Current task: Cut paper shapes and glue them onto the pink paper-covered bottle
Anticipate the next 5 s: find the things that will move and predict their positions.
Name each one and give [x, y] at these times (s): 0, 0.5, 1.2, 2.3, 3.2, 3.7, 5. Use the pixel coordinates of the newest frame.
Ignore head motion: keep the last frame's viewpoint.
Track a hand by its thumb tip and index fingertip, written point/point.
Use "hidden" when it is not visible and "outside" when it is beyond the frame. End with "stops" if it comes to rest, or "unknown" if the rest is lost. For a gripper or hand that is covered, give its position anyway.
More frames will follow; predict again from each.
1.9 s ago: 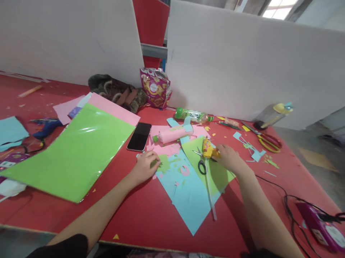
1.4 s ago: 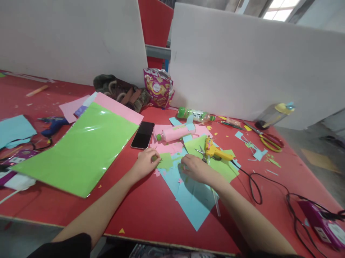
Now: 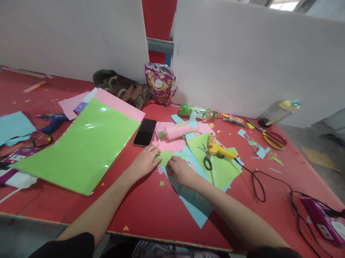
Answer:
small green paper square: [165, 158] [164, 157] [168, 156] [182, 152] [179, 153] [183, 151] [202, 129]
left hand: [161, 158]/[162, 155] [162, 160]/[161, 152] [163, 155]/[163, 156] [182, 155]/[178, 153] [184, 160]/[180, 158] [188, 158]/[185, 156] [204, 140]/[205, 135]
right hand: [171, 171]/[168, 171] [171, 172]/[168, 171] [173, 169]/[171, 172] [185, 158]/[191, 156] [184, 160]/[186, 161] [206, 169]/[206, 169] [213, 160]/[212, 164]

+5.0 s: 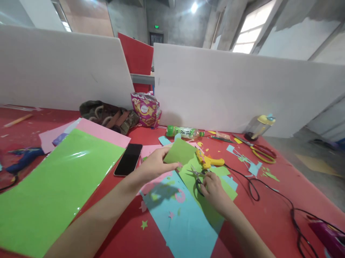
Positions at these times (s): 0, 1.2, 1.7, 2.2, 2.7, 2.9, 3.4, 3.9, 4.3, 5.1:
small green paper square: [180, 153] [167, 154] [167, 154] [166, 152] [169, 155] [173, 160] [181, 175] stops
black-handled scissors: [198, 177] [183, 185] [185, 188] [183, 180] [179, 186] [189, 181] [196, 180] stops
left hand: [183, 165]/[184, 158] [167, 164]/[168, 159] [165, 165]/[168, 158] [167, 163]/[167, 159] [172, 165]/[172, 159] [175, 170]/[174, 164] [179, 186]/[182, 180] [179, 186]/[183, 181] [178, 185]/[180, 183] [185, 185]/[185, 189]
right hand: [201, 183]/[201, 188] [194, 189]/[182, 187] [191, 197]/[188, 192] [180, 187]/[180, 185] [181, 200]/[178, 195] [182, 188]/[186, 186] [184, 183]/[195, 180] [180, 185]/[193, 180] [181, 184]/[195, 180] [183, 183]/[195, 179]

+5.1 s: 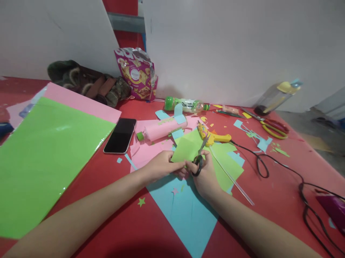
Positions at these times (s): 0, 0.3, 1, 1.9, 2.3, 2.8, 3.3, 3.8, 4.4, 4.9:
small green paper square: [184, 150] [185, 150] [185, 149] [184, 151] [184, 151] [184, 151] [183, 152] [184, 150] [170, 131] [176, 138]
black-handled scissors: [199, 156] [200, 155] [203, 153] [203, 153] [203, 153] [199, 155] [200, 156] [202, 156] [183, 163] [183, 165]
left hand: [189, 163]/[189, 166] [189, 162]/[187, 168] [182, 161]/[182, 165] [174, 192]/[176, 190] [173, 192]/[171, 194] [183, 165]/[180, 166] [183, 161]/[177, 155] [187, 161]/[184, 159] [174, 141]/[171, 137] [180, 148]/[179, 142]
right hand: [187, 161]/[200, 156] [187, 161]/[200, 155] [192, 158]/[204, 153] [191, 158]/[203, 153] [191, 158]/[203, 154] [188, 161]/[201, 156] [187, 163]/[200, 156] [189, 161]/[201, 155] [185, 167]/[184, 167] [181, 171]/[185, 169]

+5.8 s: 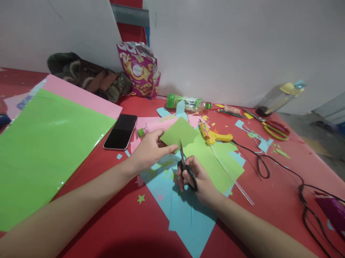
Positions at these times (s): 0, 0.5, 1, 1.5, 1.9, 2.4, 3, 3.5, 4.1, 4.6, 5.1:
small green paper square: [180, 133] [179, 135] [176, 139] [180, 141] [183, 140] [186, 144] [185, 147] [185, 149] [182, 151] [173, 157] [173, 162]
black-handled scissors: [184, 164] [182, 166] [179, 170] [180, 169] [181, 167] [181, 167] [181, 168] [180, 168] [179, 170] [176, 175] [176, 178]
left hand: [180, 146]/[176, 138] [176, 148]/[177, 137] [170, 151]/[171, 139] [171, 147]/[171, 142] [172, 143]/[168, 137] [174, 148]/[170, 143] [176, 152]/[172, 155] [174, 153]/[171, 155] [169, 153]/[168, 140] [162, 159]/[166, 148] [160, 166]/[166, 155]
right hand: [183, 170]/[187, 168] [181, 173]/[187, 171] [176, 178]/[186, 173] [175, 179]/[187, 174] [178, 176]/[186, 174] [182, 177]/[185, 173] [183, 176]/[184, 173] [180, 175]/[183, 173] [177, 179]/[191, 179] [178, 186]/[188, 182] [178, 190]/[188, 186]

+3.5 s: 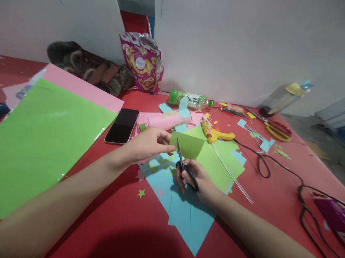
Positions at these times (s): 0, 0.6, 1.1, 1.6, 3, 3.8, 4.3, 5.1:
small green paper square: [187, 145] [184, 148] [175, 153] [175, 158] [177, 148] [177, 148] [177, 148] hidden
black-handled scissors: [182, 164] [180, 166] [177, 171] [177, 174] [188, 162] [200, 155] [200, 155] [189, 160]
tiny green paper cutout: hidden hidden hidden hidden [176, 163] [182, 163] [184, 161] [178, 138]
left hand: [176, 149]/[173, 152] [171, 149]/[170, 136] [164, 155]/[168, 144] [162, 161]/[168, 151] [178, 177]/[179, 168] [177, 165]/[183, 170] [186, 163]/[181, 172] [180, 139]/[175, 149]
right hand: [182, 171]/[185, 170] [179, 175]/[192, 176] [179, 182]/[189, 178] [180, 186]/[189, 182] [177, 174]/[190, 164] [188, 162]/[202, 157] [188, 161]/[202, 158] [191, 167]/[191, 165]

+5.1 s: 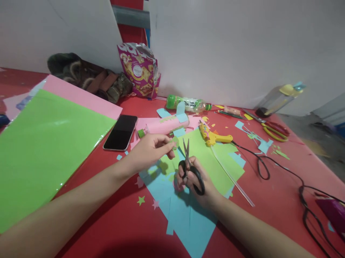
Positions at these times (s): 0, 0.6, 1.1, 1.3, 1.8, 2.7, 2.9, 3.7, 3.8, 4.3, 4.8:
tiny green paper cutout: [175, 143] [175, 143] [177, 147] [178, 147] [178, 149] stops
left hand: [177, 144]/[173, 154] [177, 143]/[174, 153] [179, 149]/[171, 159] [179, 150]/[173, 161] [178, 151]/[172, 162] [179, 152]/[172, 163] stops
right hand: [189, 172]/[190, 169] [186, 177]/[187, 172] [185, 179]/[186, 174] stops

